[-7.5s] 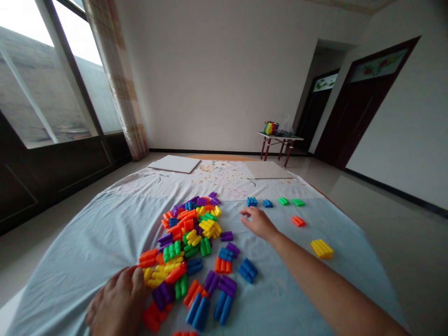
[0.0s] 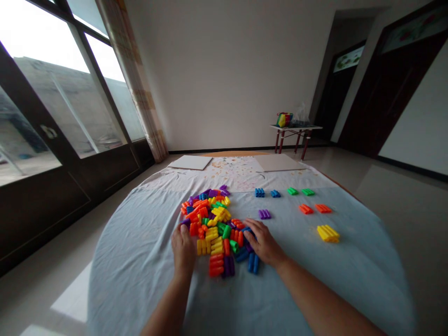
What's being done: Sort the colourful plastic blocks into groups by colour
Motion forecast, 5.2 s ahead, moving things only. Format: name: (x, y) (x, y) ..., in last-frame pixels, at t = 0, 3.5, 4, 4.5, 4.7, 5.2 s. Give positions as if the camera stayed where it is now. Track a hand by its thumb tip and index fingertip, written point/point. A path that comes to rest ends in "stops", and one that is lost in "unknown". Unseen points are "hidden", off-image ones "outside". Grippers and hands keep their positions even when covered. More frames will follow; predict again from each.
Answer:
right hand: (247, 233)/(242, 223) (337, 233)/(321, 214) (336, 232)/(320, 216) (333, 233)/(317, 217) (331, 235)/(316, 218) (329, 238)/(314, 221)

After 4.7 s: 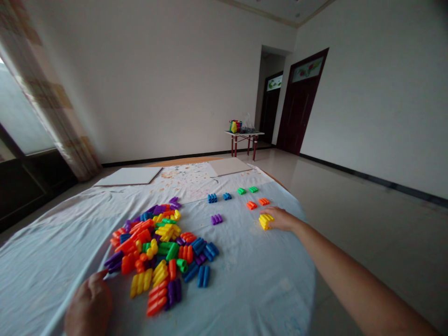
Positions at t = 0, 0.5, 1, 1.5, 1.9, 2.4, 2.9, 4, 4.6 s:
green ridged block: (165, 248) (165, 248) (165, 248) (165, 248) (165, 248) (165, 248) (169, 265) (182, 262) (224, 228)
right hand: (270, 225)/(259, 214) (269, 228)/(258, 216) (226, 242)/(216, 229) (194, 268)/(180, 260) (178, 263)/(168, 255) (178, 257)/(170, 260) (168, 271)/(166, 267) (186, 273)/(178, 258) (227, 228)/(229, 228)

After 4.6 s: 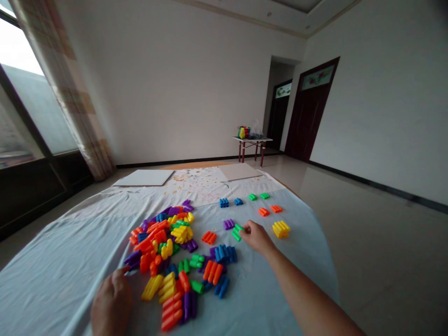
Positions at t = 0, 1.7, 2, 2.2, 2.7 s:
green ridged block: (238, 232) hidden hidden hidden (264, 193)
right hand: (240, 233)/(242, 233) (264, 198)/(266, 191) (263, 198)/(265, 196) (261, 194)/(263, 190) (231, 228)/(224, 219)

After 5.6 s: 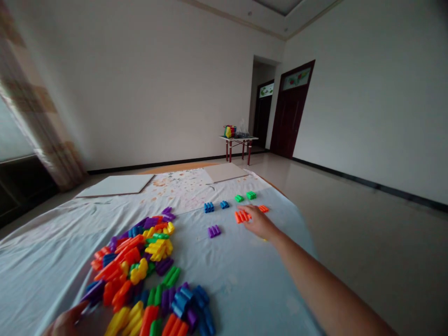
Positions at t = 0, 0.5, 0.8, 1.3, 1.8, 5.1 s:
orange ridged block: (243, 216) (263, 206) stops
blue ridged block: (182, 301) (182, 301) (182, 301) (182, 301) (180, 307) (223, 203)
right hand: (247, 223)/(237, 209) (267, 208)/(260, 203) (266, 205)/(258, 199) outside/(197, 292) (181, 322)/(173, 305) (220, 205)/(223, 199)

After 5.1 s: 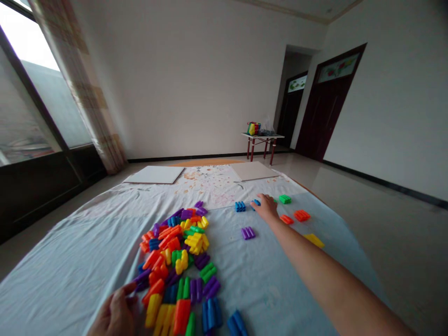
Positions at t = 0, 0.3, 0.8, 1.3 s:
right hand: (252, 205)/(255, 198) (227, 258)/(223, 251) (220, 296)/(209, 287) (218, 307)/(215, 279)

